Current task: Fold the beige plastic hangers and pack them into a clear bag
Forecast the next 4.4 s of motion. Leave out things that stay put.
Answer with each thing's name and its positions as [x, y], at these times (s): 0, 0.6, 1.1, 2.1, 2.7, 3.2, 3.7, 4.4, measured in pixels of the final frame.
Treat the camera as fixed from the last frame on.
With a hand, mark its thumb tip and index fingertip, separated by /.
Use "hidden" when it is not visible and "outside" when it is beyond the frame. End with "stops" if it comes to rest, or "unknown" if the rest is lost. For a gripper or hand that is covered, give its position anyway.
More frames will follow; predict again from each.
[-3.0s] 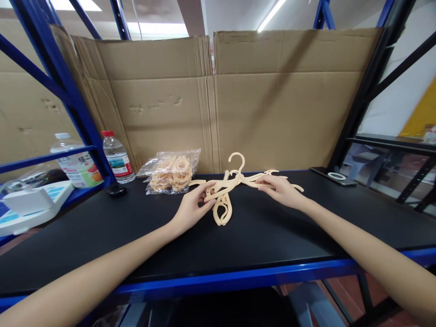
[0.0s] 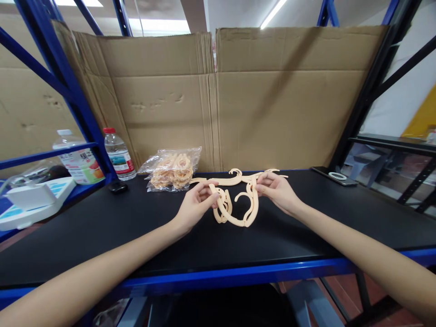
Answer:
beige folding plastic hanger: [240, 209] [237, 209] [237, 209] [249, 202] [243, 203] [239, 203] stops
left hand: [221, 195]/[220, 185] [225, 199]/[223, 191] [227, 197]/[229, 196] [225, 215]/[230, 199] [222, 222]/[232, 213] [223, 217]/[232, 209] [223, 217]/[231, 206] [206, 202]/[212, 201]
right hand: [256, 187]/[260, 184] [248, 208]/[234, 199] [248, 215]/[234, 201] [248, 201]/[242, 198] [246, 217]/[238, 203] [244, 216]/[234, 206] [243, 215]/[233, 198] [266, 185]/[260, 180]

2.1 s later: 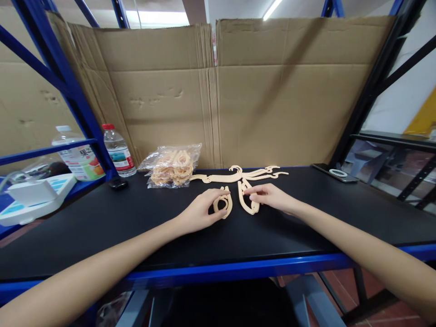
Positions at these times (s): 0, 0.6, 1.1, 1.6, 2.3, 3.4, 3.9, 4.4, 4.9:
beige folding plastic hanger: [249, 198] [244, 199] [241, 199] [240, 197] stops
beige folding plastic hanger: [238, 176] [238, 176] [238, 176] [238, 176] [238, 176] [242, 171] [248, 160] [237, 170] [234, 172]
left hand: [225, 211]/[230, 195] [222, 218]/[232, 209] [223, 213]/[232, 205] [223, 213]/[231, 203] [206, 198]/[212, 198] [204, 197]/[210, 193] [207, 189]/[203, 181] [214, 193]/[212, 176] [211, 190]/[211, 183]
right hand: [248, 198]/[242, 195] [246, 213]/[238, 200] [244, 212]/[235, 202] [243, 211]/[233, 195] [266, 182]/[260, 177] [265, 177]/[265, 178] [268, 172]/[268, 171] [261, 179]/[257, 178] [261, 179]/[255, 180]

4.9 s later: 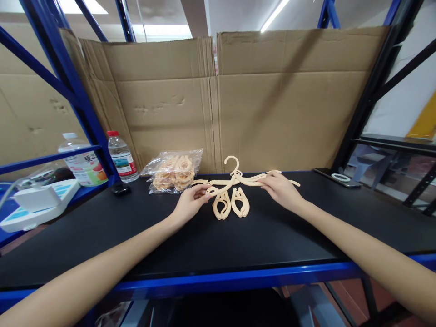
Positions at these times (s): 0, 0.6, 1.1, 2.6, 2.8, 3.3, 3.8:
beige folding plastic hanger: [236, 178] [236, 178] [233, 177] [237, 211] [236, 213] stops
left hand: [213, 195]/[213, 189] [213, 195]/[212, 189] [213, 194]/[212, 187] [225, 199]/[223, 197] [226, 201]/[225, 197] [225, 198]/[226, 201] [229, 203]/[228, 198]
right hand: [262, 184]/[257, 185] [266, 181]/[264, 182] [264, 182]/[261, 175] [249, 209]/[234, 198] [249, 215]/[233, 202] [250, 216]/[234, 200] [249, 218]/[232, 208]

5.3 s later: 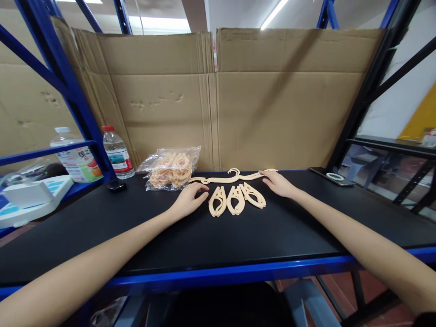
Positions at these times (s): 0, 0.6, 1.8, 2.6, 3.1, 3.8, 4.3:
left hand: [208, 193]/[210, 191] [209, 193]/[210, 191] [212, 192]/[213, 179] [208, 186]/[212, 181] [207, 185]/[211, 181] stops
right hand: [264, 180]/[257, 173] [260, 183]/[259, 184] [258, 183]/[253, 179] [264, 175]/[264, 174] [266, 174]/[262, 172] [261, 181]/[261, 173] [267, 174]/[265, 162]

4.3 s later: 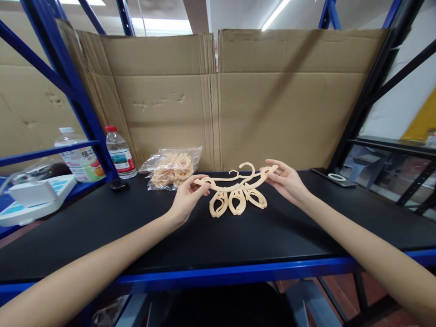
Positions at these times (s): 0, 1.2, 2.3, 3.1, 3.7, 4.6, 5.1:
beige folding plastic hanger: [219, 203] [219, 203] [219, 203] [219, 203] [218, 198] [212, 191] [210, 191]
beige folding plastic hanger: [237, 203] [237, 203] [237, 203] [237, 203] [236, 199] [228, 192] [226, 192]
beige folding plastic hanger: [256, 198] [256, 198] [256, 198] [256, 198] [252, 198] [244, 192] [242, 192]
beige folding plastic hanger: [240, 185] [234, 204] [234, 208] [269, 189] [266, 189] [259, 188] [262, 192]
left hand: [211, 185]/[209, 180] [226, 199]/[224, 192] [225, 199]/[223, 192] [218, 205]/[224, 193] [230, 231]/[240, 210] [223, 221]/[231, 201] [220, 210]/[226, 200]
right hand: [268, 174]/[266, 163] [245, 215]/[231, 201] [244, 215]/[234, 212] [266, 183]/[266, 188] [255, 206]/[248, 188] [238, 204]/[235, 189] [254, 176]/[250, 167]

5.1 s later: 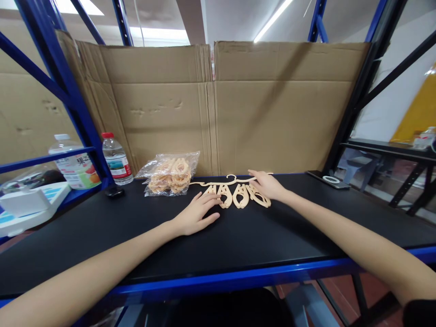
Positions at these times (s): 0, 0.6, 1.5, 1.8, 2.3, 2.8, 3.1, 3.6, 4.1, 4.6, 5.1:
beige folding plastic hanger: [233, 181] [235, 182] [237, 171] [228, 180] [231, 183] [231, 183] [231, 184] [227, 179] [233, 206] [230, 206] [230, 213]
left hand: [218, 215]/[224, 205] [219, 220]/[228, 215] [205, 189]/[196, 181] [211, 197]/[213, 191] [209, 195]/[211, 192] [208, 195]/[210, 192] [209, 194]/[210, 193] [208, 191]/[206, 187] [212, 192]/[207, 195] [221, 200]/[218, 199] [223, 204]/[218, 202]
right hand: [251, 181]/[248, 172] [258, 179]/[257, 180] [263, 182]/[260, 184] [258, 190]/[251, 190] [267, 184]/[264, 187] [269, 185]/[259, 184] [261, 187]/[256, 181] [258, 191]/[252, 188] [261, 185]/[258, 185] [252, 211]/[240, 188] [248, 225]/[234, 208]

